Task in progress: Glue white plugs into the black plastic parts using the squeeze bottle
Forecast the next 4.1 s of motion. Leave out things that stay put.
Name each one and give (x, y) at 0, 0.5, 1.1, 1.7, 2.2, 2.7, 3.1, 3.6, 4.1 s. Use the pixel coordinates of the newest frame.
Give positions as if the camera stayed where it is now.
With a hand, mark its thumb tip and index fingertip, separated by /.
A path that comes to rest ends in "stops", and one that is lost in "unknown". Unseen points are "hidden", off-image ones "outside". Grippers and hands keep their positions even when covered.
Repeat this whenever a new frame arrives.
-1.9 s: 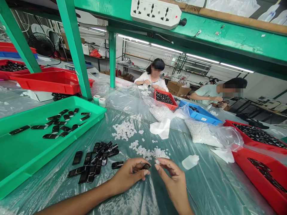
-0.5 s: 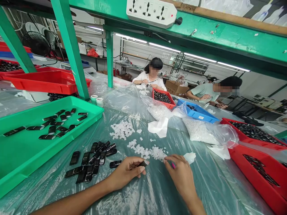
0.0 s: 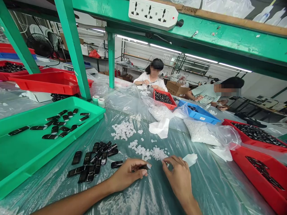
black plastic part: (143, 167) (143, 170) (143, 175) (145, 174) (141, 163) hidden hidden hidden hidden
black plastic part: (117, 164) (117, 164) (117, 164) (117, 164) (117, 164) (117, 164) (117, 164) (118, 165) (147, 162)
small white plug: (149, 165) (150, 170) (152, 174) (152, 172) hidden hidden hidden hidden hidden
left hand: (148, 170)/(152, 168) (150, 172)/(152, 179) (151, 177)/(152, 187) (151, 177)/(155, 178) (145, 167)/(146, 161) (92, 116)/(93, 109) (96, 130)/(96, 132) (117, 171)/(122, 166) (149, 160)/(149, 163)
right hand: (163, 161)/(162, 165) (153, 170)/(153, 171) (152, 174)/(151, 172) (155, 171)/(152, 168) (160, 163)/(157, 163) (161, 162)/(159, 164) (161, 162)/(159, 164) (161, 162)/(159, 164) (190, 156)/(189, 154)

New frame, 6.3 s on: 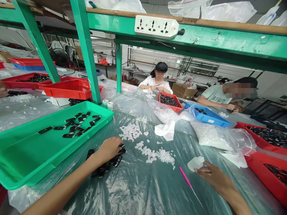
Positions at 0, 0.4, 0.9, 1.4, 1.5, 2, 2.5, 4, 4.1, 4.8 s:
black plastic part: (121, 145) (122, 147) (139, 144) (147, 146) (147, 147) (148, 150) (149, 156) (149, 163) stops
translucent squeeze bottle: (196, 164) (196, 164) (196, 164) (195, 162) (195, 162) (192, 154) (170, 152) (180, 151) (180, 151) (177, 151)
left hand: (120, 148)/(123, 147) (118, 149)/(122, 148) (141, 143)/(143, 140) (147, 146)/(149, 140) (147, 147)/(149, 140) (147, 148)/(152, 146) (149, 158)/(153, 154) (151, 166)/(152, 161) (151, 165)/(152, 161) (150, 164)/(152, 159)
right hand: (197, 166)/(200, 162) (196, 166)/(197, 163) (195, 165)/(197, 167) unknown

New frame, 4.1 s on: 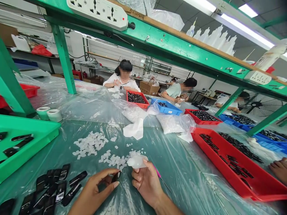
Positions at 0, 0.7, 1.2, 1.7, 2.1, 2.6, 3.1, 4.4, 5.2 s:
black plastic part: (116, 177) (115, 176) (115, 177) (113, 179) (113, 179) (114, 180) (114, 181) stops
translucent squeeze bottle: (137, 162) (137, 163) (138, 167) (136, 172) (135, 173) (135, 174) stops
left hand: (118, 181)/(120, 173) (117, 179)/(119, 171) (116, 181)/(120, 172) (116, 183)/(121, 174) (116, 183)/(121, 175) (116, 184)/(120, 175) (116, 185)/(121, 175) (118, 187)/(122, 177) (118, 186)/(123, 176)
right hand: (144, 158)/(139, 163) (143, 159)/(140, 164) (141, 162)/(137, 166) (135, 170)/(136, 166) (135, 171)/(136, 166) (134, 172)/(137, 167) (133, 174)/(134, 170) (134, 174)/(135, 168) (135, 177)/(136, 170)

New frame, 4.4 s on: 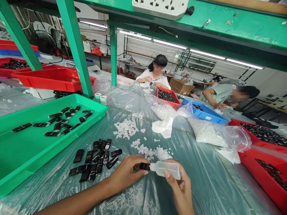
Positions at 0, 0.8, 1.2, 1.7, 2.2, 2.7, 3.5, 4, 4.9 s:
translucent squeeze bottle: (167, 170) (168, 170) (172, 167) (170, 171) (169, 174) (170, 170) (189, 155) (186, 156) (167, 172)
right hand: (167, 168)/(167, 164) (167, 171)/(167, 165) (175, 164)/(169, 162) (169, 171)/(169, 165) (166, 174)/(168, 167) (170, 170)/(168, 165) (187, 157)/(189, 149) (187, 156)/(183, 148) (165, 171)/(163, 164)

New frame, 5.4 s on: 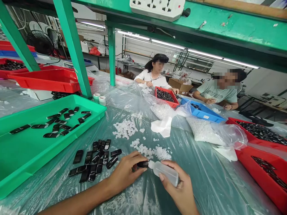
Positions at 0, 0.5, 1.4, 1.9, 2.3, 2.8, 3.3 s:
black plastic part: (143, 164) (144, 162) (146, 167) (147, 170) (147, 171) (148, 174) (148, 175)
translucent squeeze bottle: (165, 173) (170, 165) (192, 160) stops
pink-handled pick tool: (182, 175) (182, 175) (182, 175) (182, 175) (176, 174) (187, 160) (176, 178)
left hand: (146, 169)/(151, 163) (148, 166)/(151, 160) (148, 170)/(155, 163) (148, 174)/(159, 166) (149, 175)/(158, 166) (150, 176)/(160, 168) (148, 177)/(161, 171)
right hand: (160, 174)/(161, 166) (171, 164)/(167, 157) (188, 157)/(195, 155) (187, 172)/(186, 176) (180, 175)/(179, 177) (185, 163)/(184, 162) (177, 181)/(175, 175)

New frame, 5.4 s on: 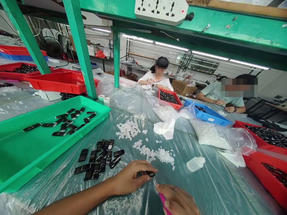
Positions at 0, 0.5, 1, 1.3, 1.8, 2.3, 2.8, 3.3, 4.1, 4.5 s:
black plastic part: (150, 174) (150, 174) (151, 176) (151, 176) (145, 162) (143, 157) (141, 151) (146, 160) (146, 163) (147, 164)
pink-handled pick tool: hidden hidden (185, 202) (183, 191) (182, 186) (182, 183) (185, 187) (189, 190) stops
left hand: (152, 177)/(161, 174) (152, 176)/(160, 174) (153, 178)/(164, 173) (154, 177)/(164, 172) (148, 168)/(150, 159) (146, 157)/(149, 153) (144, 155)/(149, 149) (149, 163)/(154, 157) (150, 167)/(155, 163) (151, 167)/(156, 169)

